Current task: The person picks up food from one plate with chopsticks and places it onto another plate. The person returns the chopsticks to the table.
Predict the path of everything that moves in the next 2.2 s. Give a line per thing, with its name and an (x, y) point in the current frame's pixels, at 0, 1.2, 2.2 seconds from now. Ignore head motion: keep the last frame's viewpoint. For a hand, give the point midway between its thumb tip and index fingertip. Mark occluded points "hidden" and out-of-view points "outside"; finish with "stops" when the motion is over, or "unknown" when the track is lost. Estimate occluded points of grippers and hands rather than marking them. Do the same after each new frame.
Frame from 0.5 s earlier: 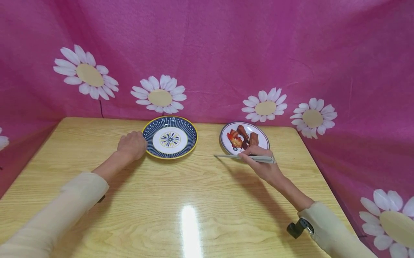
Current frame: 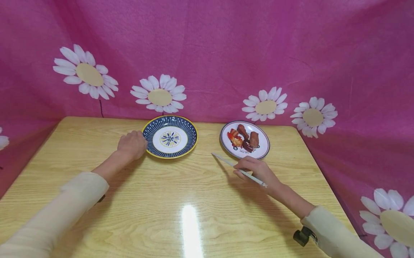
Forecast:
pair of pale chopsticks: (239, 170) (229, 182) (230, 184)
right hand: (236, 170) (232, 186) (231, 186)

